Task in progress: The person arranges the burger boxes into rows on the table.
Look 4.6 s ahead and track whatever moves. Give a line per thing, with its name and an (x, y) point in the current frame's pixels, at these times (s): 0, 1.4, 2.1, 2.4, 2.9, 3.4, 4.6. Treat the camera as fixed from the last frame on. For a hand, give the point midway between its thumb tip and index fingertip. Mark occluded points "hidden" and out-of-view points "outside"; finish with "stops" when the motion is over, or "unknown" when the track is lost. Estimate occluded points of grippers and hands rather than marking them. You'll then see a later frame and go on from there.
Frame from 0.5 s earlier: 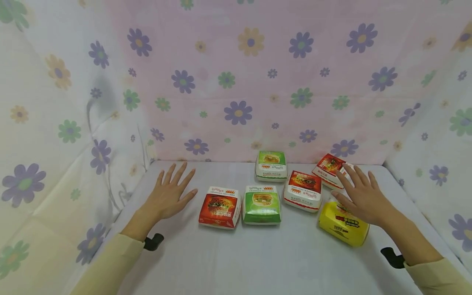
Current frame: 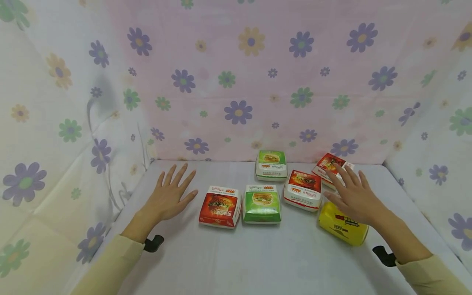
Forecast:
right hand: (322, 184) (289, 198) (269, 206) (263, 206) (253, 205) (237, 210) (228, 212)

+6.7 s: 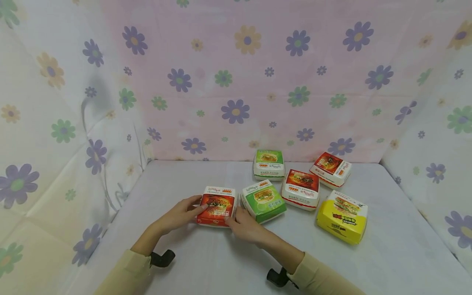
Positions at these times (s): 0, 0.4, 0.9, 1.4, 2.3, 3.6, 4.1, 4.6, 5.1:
red and white burger box: (217, 206) (216, 206) (214, 200) (213, 190) (210, 172) stops
left hand: (200, 202) (199, 201) (197, 196) (197, 188) (195, 169) (195, 165) (194, 169) (193, 168) (188, 171)
right hand: (224, 213) (222, 213) (221, 207) (218, 197) (215, 179) (215, 174) (215, 176) (216, 176) (221, 160)

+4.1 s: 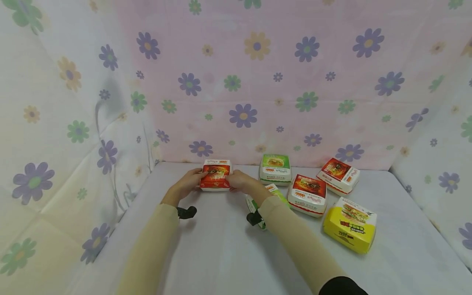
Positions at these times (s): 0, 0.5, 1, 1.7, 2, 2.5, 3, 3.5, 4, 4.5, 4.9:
right hand: (221, 179) (222, 179) (228, 163) (222, 164) (223, 167) (227, 172) (227, 175) (229, 170) (224, 166) (225, 174) (224, 177)

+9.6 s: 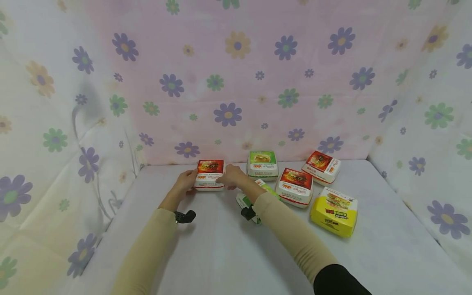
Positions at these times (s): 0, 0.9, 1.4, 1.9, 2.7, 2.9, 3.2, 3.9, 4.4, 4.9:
left hand: (192, 170) (187, 176) (193, 181) (211, 188) (230, 188) (234, 186) (236, 186) (239, 187) stops
right hand: (216, 178) (224, 181) (233, 188) (252, 192) (275, 202) (276, 204) (275, 206) (271, 202) stops

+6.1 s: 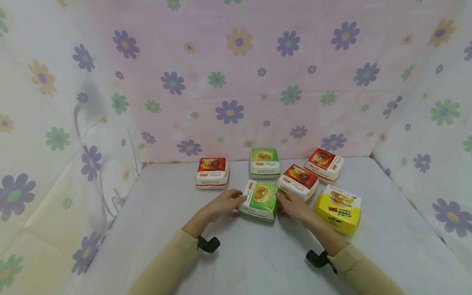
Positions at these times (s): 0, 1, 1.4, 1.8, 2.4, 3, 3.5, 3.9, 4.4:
left hand: (240, 196) (247, 180) (248, 182) (247, 182) (246, 186) (243, 194) (242, 199) (241, 192) (246, 189)
right hand: (272, 199) (267, 216) (266, 215) (265, 214) (267, 213) (273, 204) (275, 201) (275, 206) (271, 213)

